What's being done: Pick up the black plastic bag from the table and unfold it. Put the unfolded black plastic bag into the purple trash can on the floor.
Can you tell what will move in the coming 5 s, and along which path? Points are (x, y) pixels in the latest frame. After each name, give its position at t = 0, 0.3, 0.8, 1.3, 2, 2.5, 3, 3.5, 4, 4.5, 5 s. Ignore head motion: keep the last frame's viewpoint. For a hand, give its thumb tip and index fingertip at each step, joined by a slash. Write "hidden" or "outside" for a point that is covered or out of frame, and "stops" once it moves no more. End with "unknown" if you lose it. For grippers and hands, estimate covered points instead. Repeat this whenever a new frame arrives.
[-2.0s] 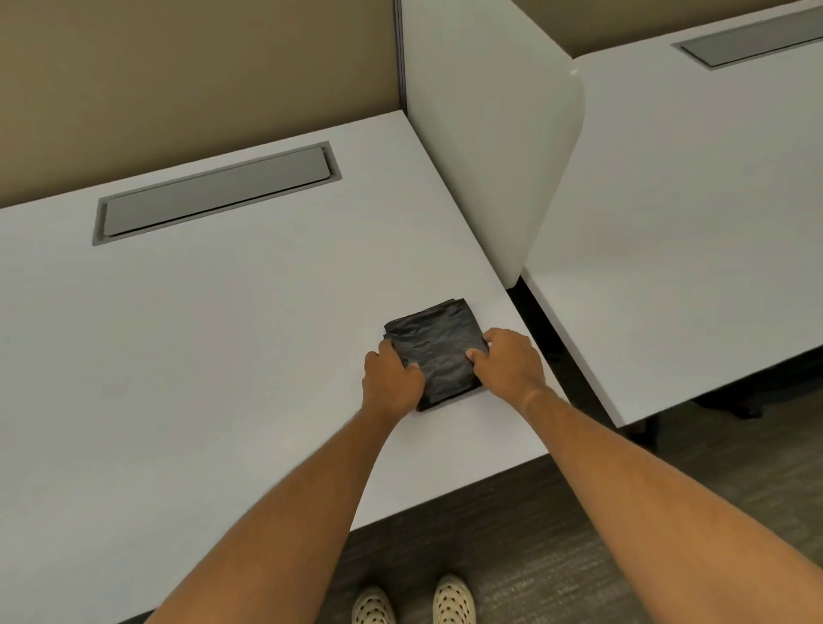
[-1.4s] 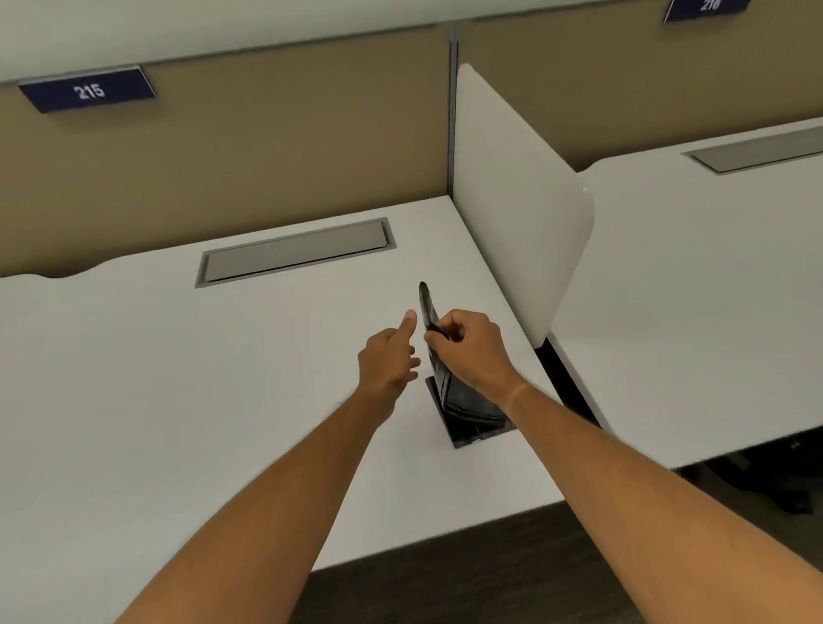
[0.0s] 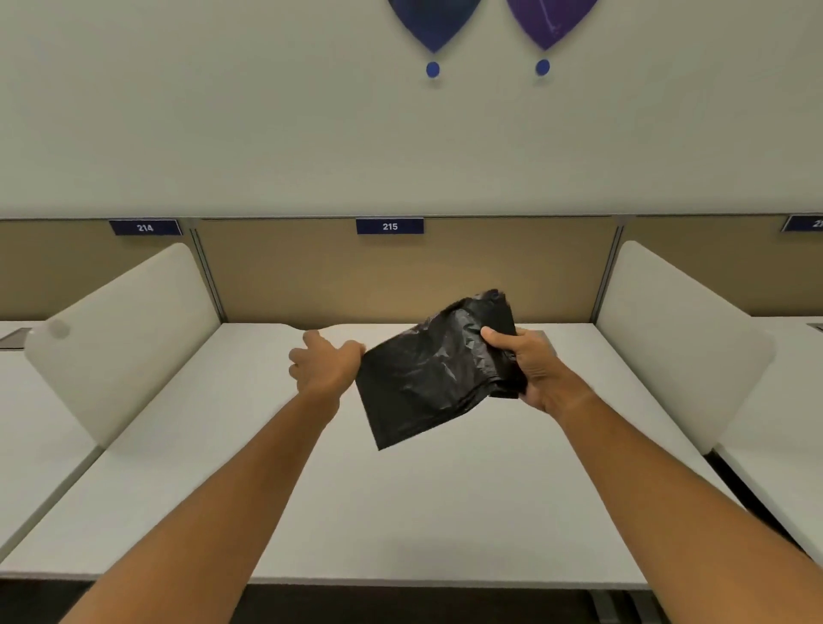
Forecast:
black plastic bag: (435, 369) (460, 373) (455, 372) (446, 398) (450, 383) (451, 377) (424, 390) (399, 381) (345, 435) (222, 578) outside
left hand: (356, 348)/(330, 341) (450, 322)/(448, 331) (445, 316)/(447, 339) (309, 330)/(308, 350) (450, 294)/(447, 301) (349, 257)/(352, 266) (382, 242)/(386, 247) (250, 332)/(252, 331) (176, 373)/(175, 360) outside outside
right hand: (477, 335)/(474, 340) (449, 332)/(443, 341) (456, 330)/(457, 344) (572, 319)/(569, 323) (460, 311)/(460, 317) (539, 323)/(532, 317) (445, 339)/(449, 322) (460, 304)/(448, 298) (393, 353)/(391, 367) (303, 464)/(303, 476) outside

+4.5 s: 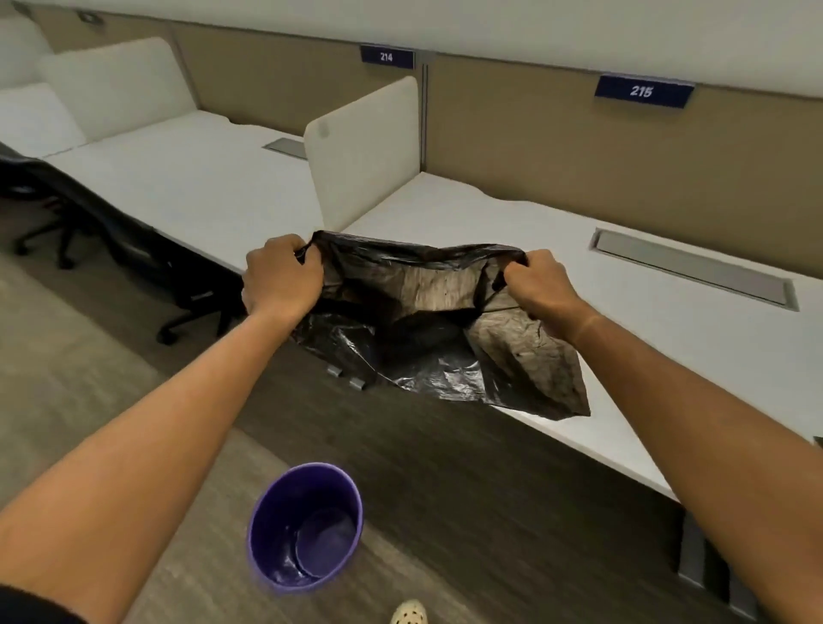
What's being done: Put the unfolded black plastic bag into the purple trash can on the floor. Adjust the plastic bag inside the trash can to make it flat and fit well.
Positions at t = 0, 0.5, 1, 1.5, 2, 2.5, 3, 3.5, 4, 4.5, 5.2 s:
black plastic bag: (431, 324) (298, 433) (266, 504) (302, 510) (306, 502) (307, 506) (301, 509) (306, 523) (309, 532) stops
left hand: (312, 243)/(313, 260) (192, 395)/(180, 421) (190, 490)/(181, 491) (239, 494)/(239, 505) (244, 489)/(246, 500) (244, 518)/(240, 526) (253, 535)/(240, 552) (250, 588)/(253, 578) (272, 611)/(273, 603) (255, 591)/(261, 581) (232, 547)/(233, 543)
right hand: (512, 271)/(507, 282) (353, 377)/(352, 392) (322, 451)/(322, 466) (337, 467)/(332, 471) (334, 450)/(343, 459) (346, 467)/(356, 482) (353, 526)/(367, 516) (363, 562)/(359, 548) (353, 582)/(347, 567) (369, 535)/(360, 533) (366, 498)/(363, 496)

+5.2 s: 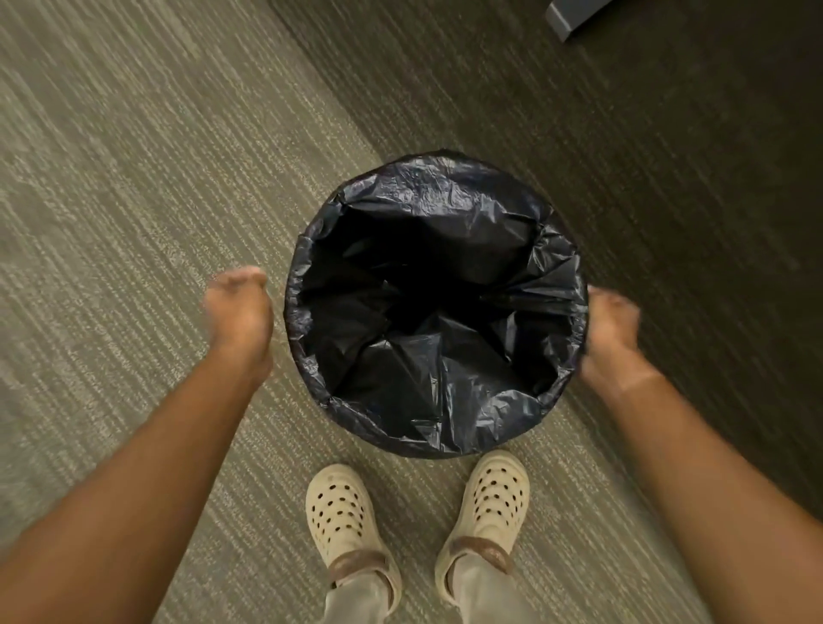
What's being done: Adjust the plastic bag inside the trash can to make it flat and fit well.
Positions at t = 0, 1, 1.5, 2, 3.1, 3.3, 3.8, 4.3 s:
left hand: (261, 281)/(265, 272) (430, 327)/(422, 310) (444, 352)/(428, 274) (438, 398)/(411, 335) (430, 371)/(402, 297) (413, 371)/(385, 299) (417, 388)/(383, 316) (420, 342)/(400, 297)
right hand: (575, 296)/(575, 291) (421, 273)/(422, 276) (436, 368)/(439, 310) (455, 280)/(439, 279) (434, 317)/(421, 260) (418, 374)/(421, 330) (404, 376)/(406, 344) (440, 302)/(443, 276)

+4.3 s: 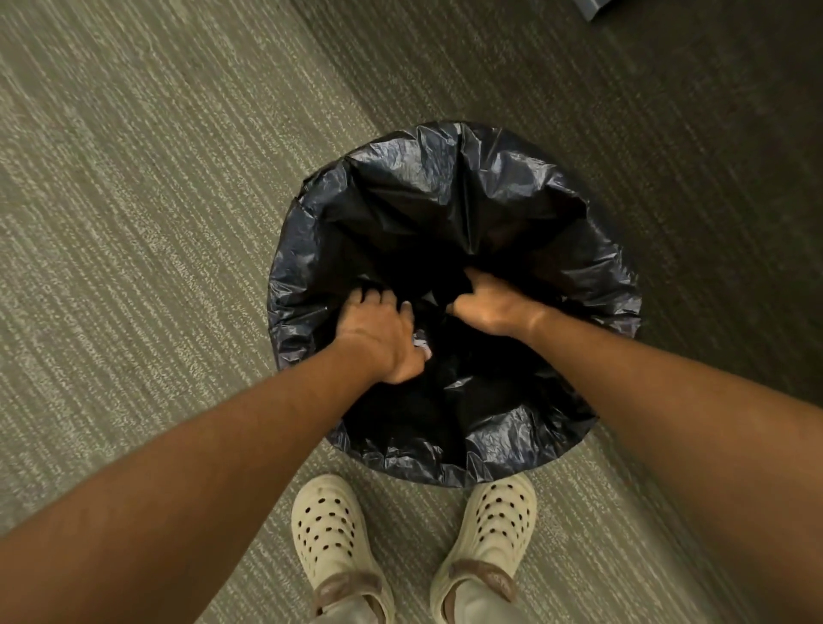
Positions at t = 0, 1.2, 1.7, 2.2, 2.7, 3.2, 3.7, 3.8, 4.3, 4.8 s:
left hand: (425, 345)/(402, 293) (337, 158)/(346, 200) (308, 171)/(315, 196) (285, 215)/(305, 232) (269, 309)/(282, 311) (276, 367)/(300, 370) (281, 412)/(348, 405) (288, 408)/(333, 405) (377, 199)/(372, 142) (348, 161)/(332, 192)
right hand: (448, 301)/(451, 272) (555, 159)/(557, 220) (621, 158)/(585, 200) (616, 194)/(583, 256) (642, 302)/(581, 337) (640, 366)/(573, 367) (605, 401)/(541, 391) (607, 396)/(545, 388) (533, 184)/(542, 138) (525, 118)/(536, 200)

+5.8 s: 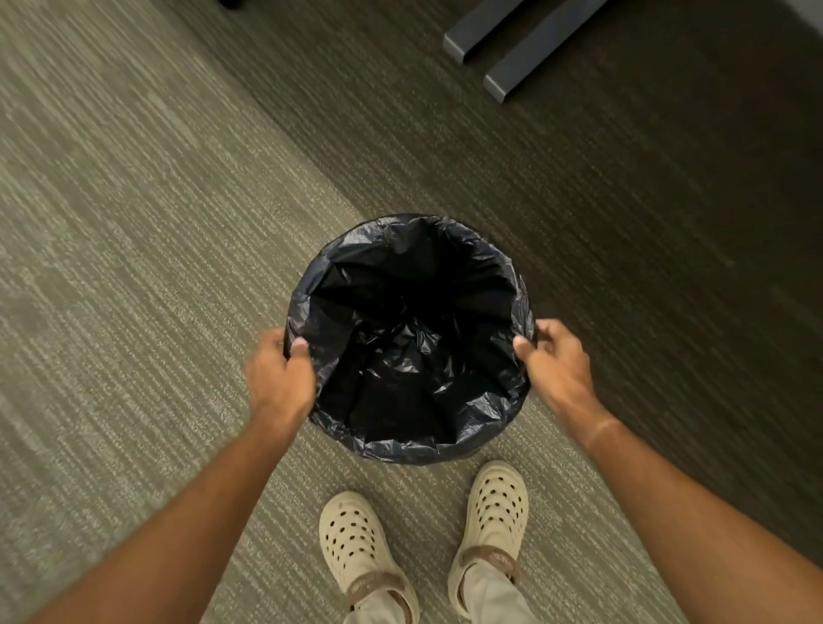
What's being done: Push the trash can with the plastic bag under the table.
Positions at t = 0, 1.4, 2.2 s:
black plastic bag: (410, 338) (562, 123) (577, 117)
purple trash can: (410, 341) (563, 122) (579, 115)
left hand: (296, 335)/(300, 341) (455, 84)/(448, 88) (481, 63)/(479, 67)
right hand: (519, 336)/(523, 332) (663, 155)/(659, 158) (663, 154)/(658, 160)

